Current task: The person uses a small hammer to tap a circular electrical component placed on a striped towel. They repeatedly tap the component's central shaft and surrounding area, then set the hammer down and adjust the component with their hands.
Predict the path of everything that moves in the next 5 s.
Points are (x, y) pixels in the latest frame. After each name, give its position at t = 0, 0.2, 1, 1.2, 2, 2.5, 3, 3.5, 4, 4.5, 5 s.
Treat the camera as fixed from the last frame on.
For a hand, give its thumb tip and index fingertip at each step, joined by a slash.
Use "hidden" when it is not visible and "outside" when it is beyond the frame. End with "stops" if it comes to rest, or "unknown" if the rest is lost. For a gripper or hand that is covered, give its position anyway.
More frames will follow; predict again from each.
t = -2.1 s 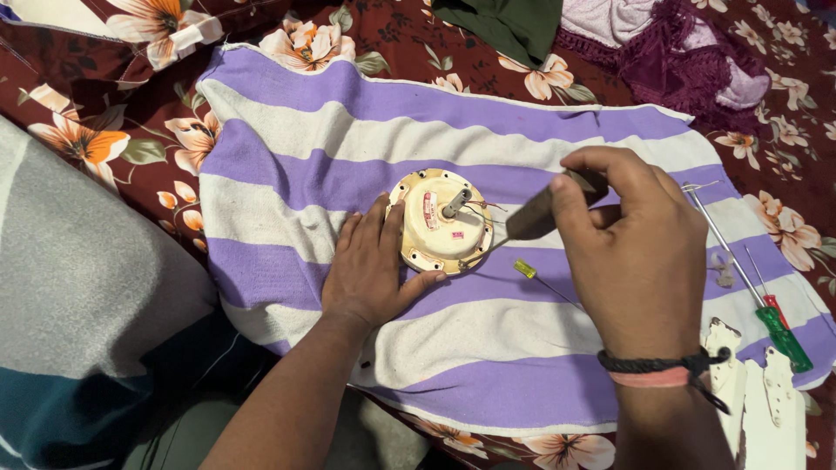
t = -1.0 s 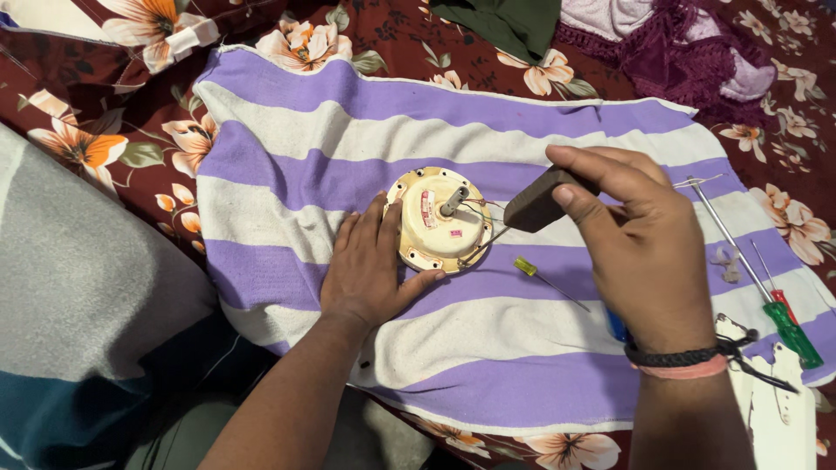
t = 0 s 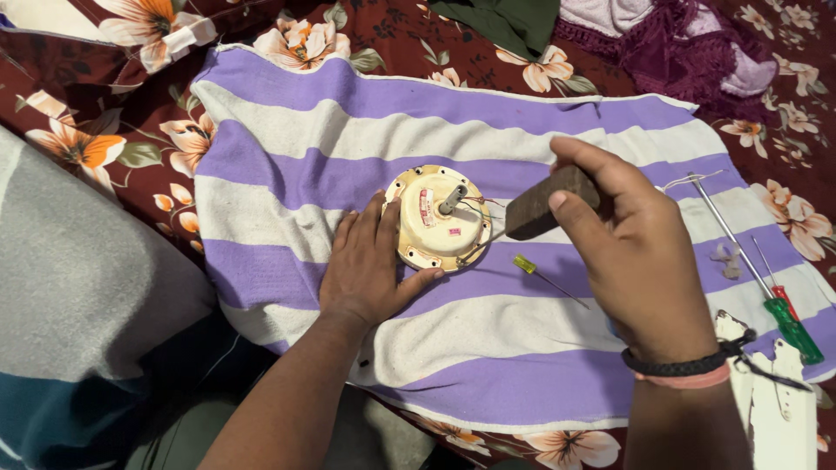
screwdriver with brown wooden block handle: (536, 210) (535, 204) (547, 218) (542, 216) (518, 214) (523, 233) (531, 230) (521, 233) (535, 239) (535, 219) (537, 218)
right hand: (554, 203)/(558, 150) (561, 191)/(601, 131) (563, 185)/(577, 194) (558, 184)/(582, 146) (531, 230)/(525, 156) (502, 212)/(488, 193) (538, 247)/(527, 163) (516, 207)/(522, 217) (532, 265)/(539, 234) (519, 216)/(560, 183) (513, 230)/(552, 197)

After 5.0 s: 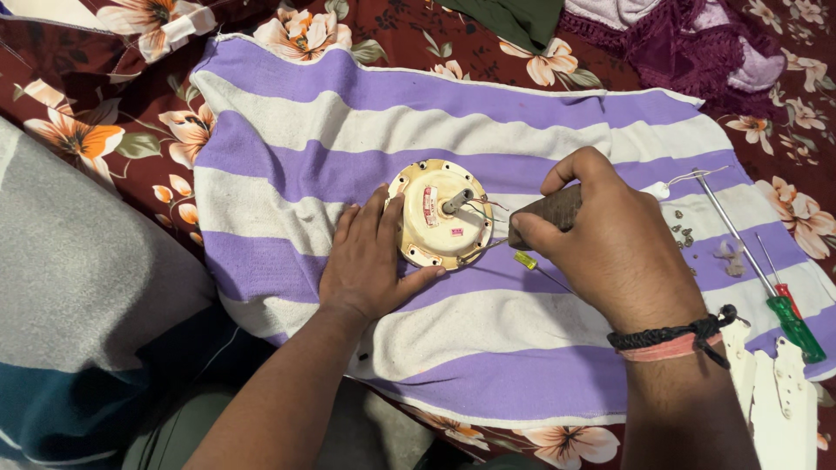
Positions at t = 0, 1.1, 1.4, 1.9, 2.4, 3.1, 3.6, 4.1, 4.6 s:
screwdriver with brown wooden block handle: (539, 215) (533, 234) (538, 234) (539, 236) (527, 218) (530, 203) (528, 218) (537, 229) (533, 258)
right hand: (516, 227)/(555, 194) (530, 215)/(557, 222) (528, 222)/(556, 225) (543, 227)/(570, 221) (541, 234)/(540, 183) (552, 194)/(544, 139) (554, 229)/(545, 168) (556, 225)/(589, 196) (541, 258)/(546, 261)

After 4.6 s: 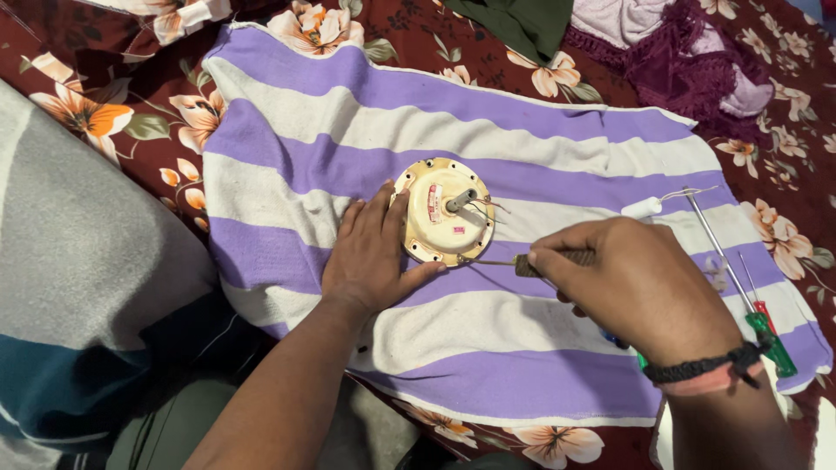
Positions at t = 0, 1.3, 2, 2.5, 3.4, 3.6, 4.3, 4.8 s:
screwdriver with brown wooden block handle: (536, 264) (523, 273) (517, 272) (510, 267) (504, 266) (497, 274) (493, 259) (537, 267)
left hand: (445, 269)/(397, 192) (444, 267)/(402, 191) (442, 266)/(404, 189) (440, 264)/(407, 188) (440, 266)/(435, 151) stops
right hand: (544, 264)/(547, 267) (521, 291)/(516, 266) (508, 285)/(512, 273) (493, 276)/(508, 276) (504, 292)/(499, 263) (499, 294)/(497, 265) (480, 270)/(496, 266) (527, 277)/(533, 273)

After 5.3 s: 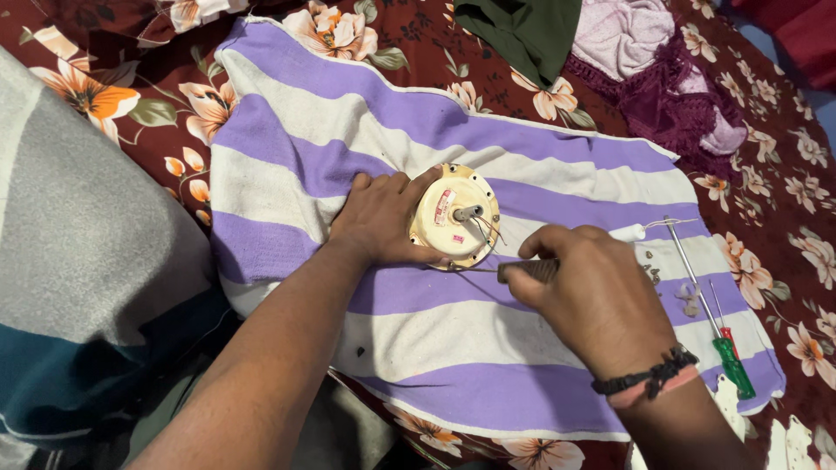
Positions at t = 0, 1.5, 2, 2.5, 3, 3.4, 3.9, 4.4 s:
screwdriver with brown wooden block handle: (524, 270) (527, 266) (520, 240) (511, 226) (518, 239) (521, 229) (527, 235) (539, 227)
right hand: (504, 275)/(532, 258) (529, 274)/(536, 235) (507, 256)/(537, 200) (498, 241)/(534, 201) (526, 212)/(558, 209) (507, 210)/(504, 215) (514, 231)/(523, 220) (573, 213)/(546, 200)

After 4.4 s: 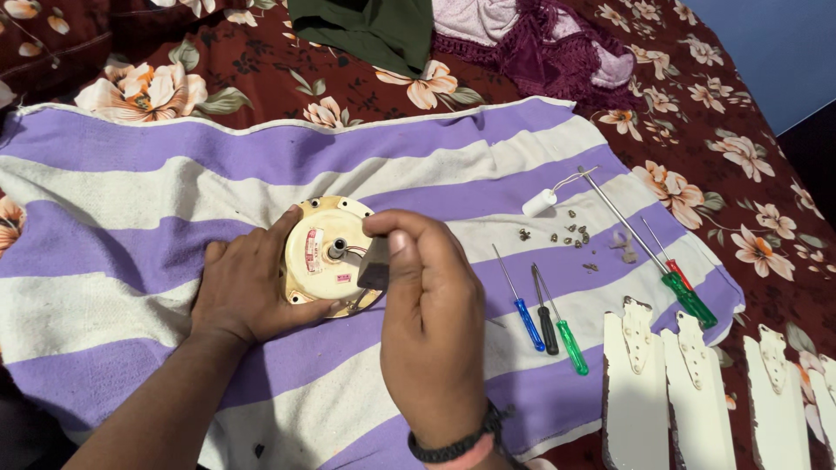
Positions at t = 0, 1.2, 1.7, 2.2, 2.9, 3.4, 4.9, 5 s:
screwdriver with brown wooden block handle: (375, 265) (425, 289) (401, 299) (423, 312) (379, 319) (377, 303) (385, 288) (380, 287)
right hand: (404, 238)/(377, 230) (483, 246)/(447, 270) (447, 256)/(418, 276) (478, 278)/(444, 295) (388, 301)/(376, 297) (419, 280)/(380, 276) (375, 286)/(420, 266) (381, 293)/(415, 266)

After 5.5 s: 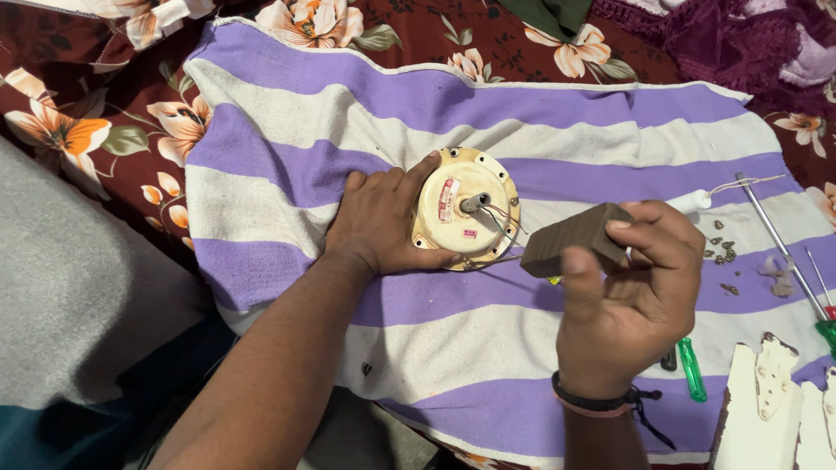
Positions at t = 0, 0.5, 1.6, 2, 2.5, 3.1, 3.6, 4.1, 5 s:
screwdriver with brown wooden block handle: (562, 244) (551, 250) (568, 262) (570, 247) (571, 238) (570, 245) (565, 241) (581, 245) (578, 249)
round cream fan motor: (465, 208) (465, 208) (464, 208) (465, 207) (459, 207) (460, 213) (457, 213) (463, 209) (448, 215)
left hand: (453, 266)/(430, 155) (453, 267)/(431, 155) (454, 267)/(430, 155) (451, 266)/(432, 156) (448, 238)/(422, 158) (440, 215)/(409, 233) (432, 211)/(398, 241) (438, 209)/(403, 230) (424, 217)/(392, 235)
right hand: (566, 256)/(617, 237) (558, 251)/(596, 240) (618, 239)/(647, 246) (611, 221)/(627, 225) (620, 221)/(611, 190) (629, 240)/(619, 182) (628, 233)/(610, 191) (605, 228)/(614, 193) (605, 230)/(615, 215)

